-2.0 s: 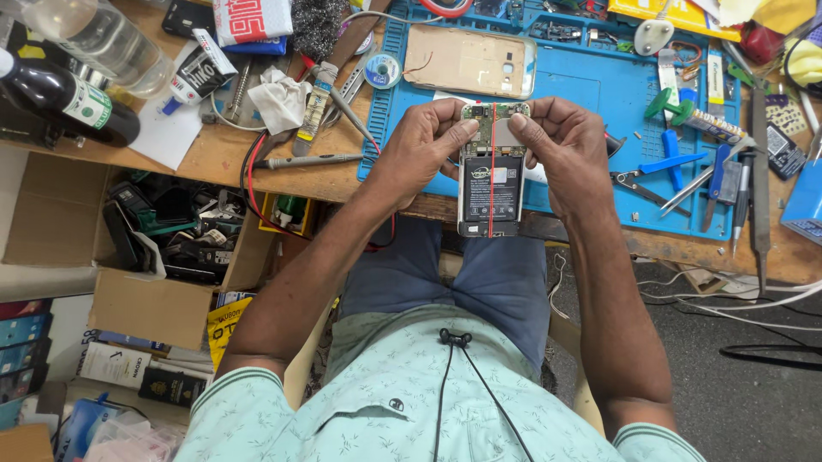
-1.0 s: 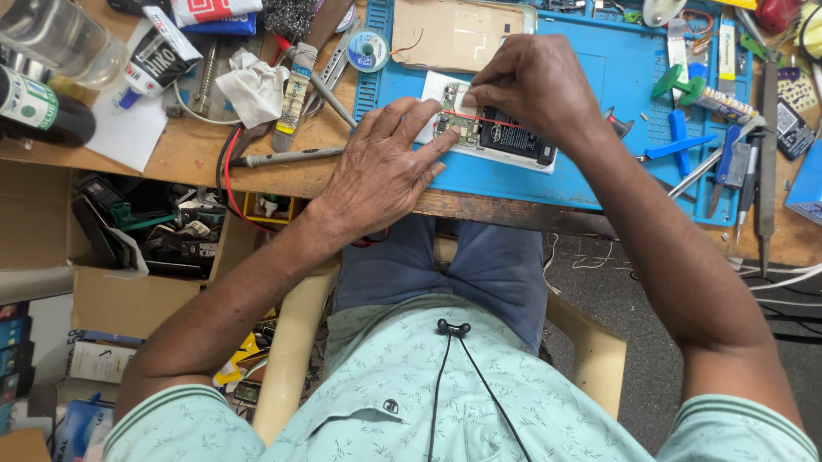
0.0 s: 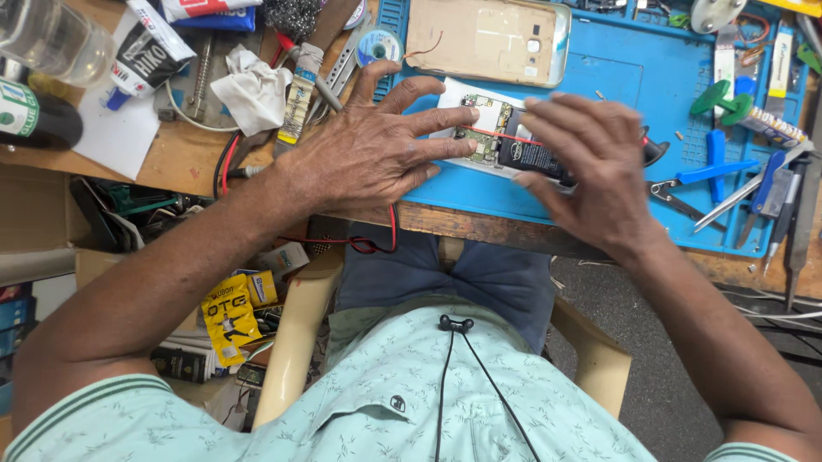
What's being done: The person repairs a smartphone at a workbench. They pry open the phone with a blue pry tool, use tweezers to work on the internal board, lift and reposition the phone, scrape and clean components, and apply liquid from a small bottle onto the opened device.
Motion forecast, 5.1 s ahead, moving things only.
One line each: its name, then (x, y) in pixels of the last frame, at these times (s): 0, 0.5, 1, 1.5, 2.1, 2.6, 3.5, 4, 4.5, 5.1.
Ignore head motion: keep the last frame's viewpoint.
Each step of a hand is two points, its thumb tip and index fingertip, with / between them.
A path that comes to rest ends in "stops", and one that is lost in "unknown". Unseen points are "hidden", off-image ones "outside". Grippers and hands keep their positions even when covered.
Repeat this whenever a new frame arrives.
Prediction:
opened smartphone with red rubber band: (516, 137) (519, 134) (510, 158) (510, 158) (510, 158) (510, 158) (510, 158) (510, 158) (510, 158) (523, 162)
small thin clear strip: (601, 96) (601, 96) (601, 96) (607, 124) (581, 210) (556, 239) (519, 258) (506, 293) (528, 283) hidden
left hand: (437, 172)/(470, 146) (429, 165)/(468, 138) (439, 168)/(460, 158) (495, 269)/(500, 247) (582, 239)/(576, 228) (546, 255)/(540, 254) (519, 275)/(505, 277) (504, 316)/(501, 308) (485, 290)/(490, 279) (463, 197)/(495, 155)
right hand: (508, 180)/(518, 122) (549, 175)/(558, 135) (693, 148)/(699, 133) (640, 136)/(639, 131) (588, 230)/(595, 220) (583, 250)/(576, 241) (553, 242)/(530, 252) (520, 294)/(524, 296) (555, 275)/(554, 278) (573, 249)/(588, 226)

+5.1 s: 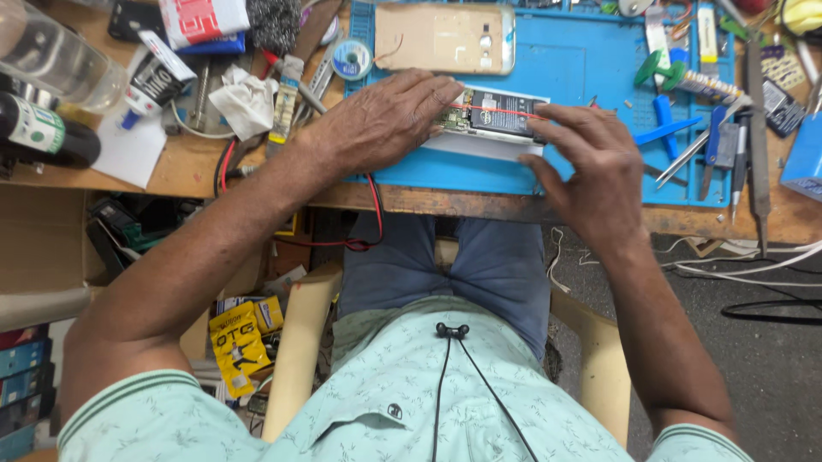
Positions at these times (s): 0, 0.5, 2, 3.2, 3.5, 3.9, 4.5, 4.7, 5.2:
opened smartphone with red rubber band: (491, 114) (495, 110) (464, 124) (490, 115) stops
long metal tweezers: (688, 153) (688, 153) hidden (567, 27) (555, 34) (546, 31) (549, 36) (545, 29) (543, 37)
left hand: (433, 132)/(454, 85) (468, 127)/(478, 72) (456, 116)/(469, 97) (464, 116)/(477, 92) (461, 114)/(476, 90) (458, 111)/(471, 88) (462, 114)/(472, 91) (460, 114)/(473, 91) (456, 118)/(469, 94)
right hand: (534, 159)/(541, 129) (533, 120)/(538, 105) (681, 153)/(665, 142) (510, 78)/(523, 49) (501, 85)/(513, 57) (494, 86)/(508, 59) (498, 86)/(510, 62) (497, 84)/(507, 57) (487, 86)/(501, 61)

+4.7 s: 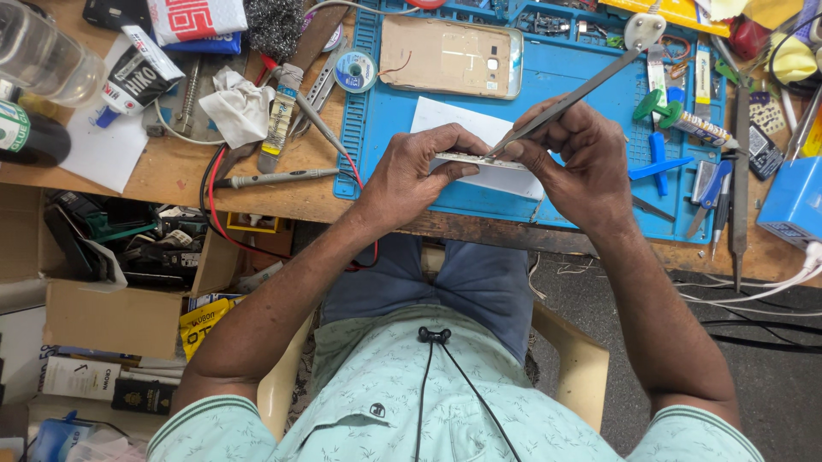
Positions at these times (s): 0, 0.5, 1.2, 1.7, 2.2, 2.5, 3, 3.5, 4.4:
long metal tweezers: (565, 103) (565, 111) (592, 83) (519, 162) (618, 121) (693, 90) (573, 146) (552, 154) (540, 154)
left hand: (472, 170)/(487, 150) (468, 173)/(483, 152) (468, 173)/(484, 152) (464, 180)/(477, 158) (464, 180)/(477, 161) (463, 180)/(478, 160) (467, 174)/(468, 160) (465, 171)/(466, 154) (461, 169)/(456, 155)
right hand: (511, 147)/(523, 122) (503, 150)/(519, 128) (531, 135)/(542, 111) (499, 181)/(491, 163) (535, 128)/(542, 137) (682, 71)/(612, 100) (498, 168)/(505, 146) (485, 166)/(488, 150) (470, 161)/(474, 148)

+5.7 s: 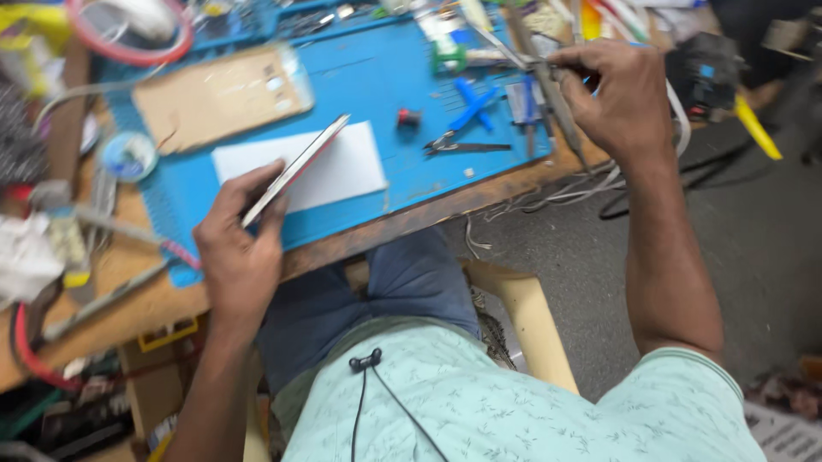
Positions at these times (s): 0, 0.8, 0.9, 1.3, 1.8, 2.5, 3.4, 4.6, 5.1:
opened smartphone with red rubber band: (295, 171) (313, 159) (319, 167) (298, 158) (286, 178) (272, 157) (270, 154) (275, 161) (276, 162)
long metal tweezers: (503, 49) (501, 18) stops
blue-handled pry blade: (529, 109) (404, 167) (337, 180) (340, 148) (400, 76) (371, 113) (341, 171) stops
left hand: (284, 193)/(276, 165) (288, 191)/(283, 154) (291, 202)/(289, 162) (329, 253)/(258, 165) (286, 204)/(277, 174) (272, 182)/(260, 153) (273, 182)/(260, 152) (275, 185)/(264, 161) (277, 186)/(264, 163)
right hand: (555, 81)/(545, 68) (415, 215)/(402, 189) (356, 256)/(349, 207) (358, 203)/(355, 183) (400, 126)/(394, 102) (336, 126)/(349, 111) (302, 146)/(314, 142) (299, 165)/(315, 159) (298, 166)/(313, 163)

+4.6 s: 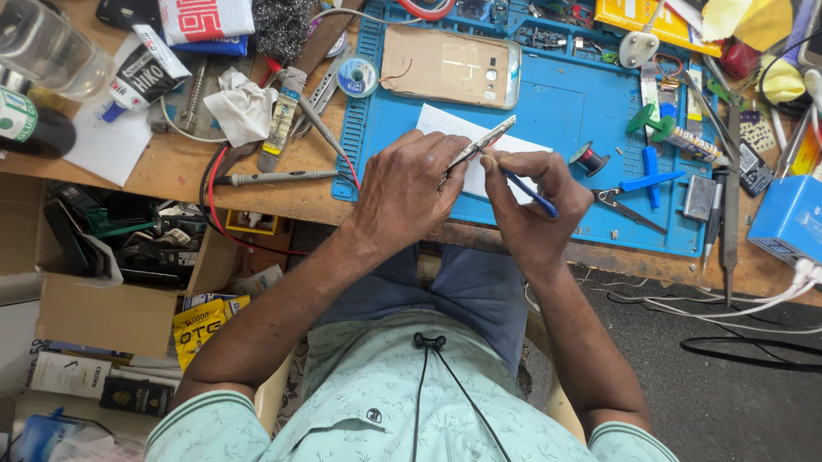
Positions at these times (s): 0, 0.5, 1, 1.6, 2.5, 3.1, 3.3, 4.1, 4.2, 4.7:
blue-handled pry blade: (524, 187) (527, 188) (527, 193) (517, 202) (528, 183) (531, 185) (529, 191) (521, 206) (509, 216) (515, 217)
right hand: (490, 160)/(509, 163) (489, 161)/(506, 166) (488, 164)/(505, 171) (480, 171)/(497, 177) (487, 160)/(507, 163) (491, 160)/(508, 164) (491, 161)/(509, 170) (489, 183)/(497, 184) stops

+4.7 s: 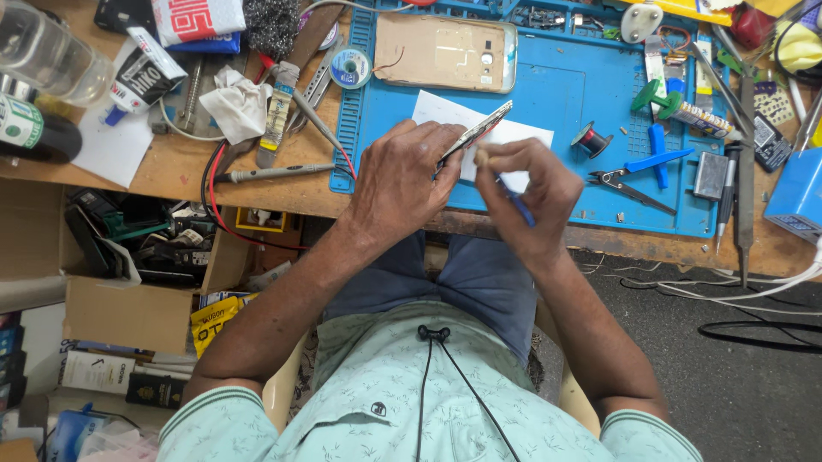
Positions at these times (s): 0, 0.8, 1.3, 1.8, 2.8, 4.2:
blue-handled pry blade: (510, 194) (537, 171) (520, 179) (517, 179) (514, 186) (531, 165)
right hand: (481, 161)/(491, 162) (507, 138)/(522, 147) (492, 138)/(506, 150) (493, 144)/(508, 150) (498, 147)/(511, 153) (509, 132)/(521, 139)

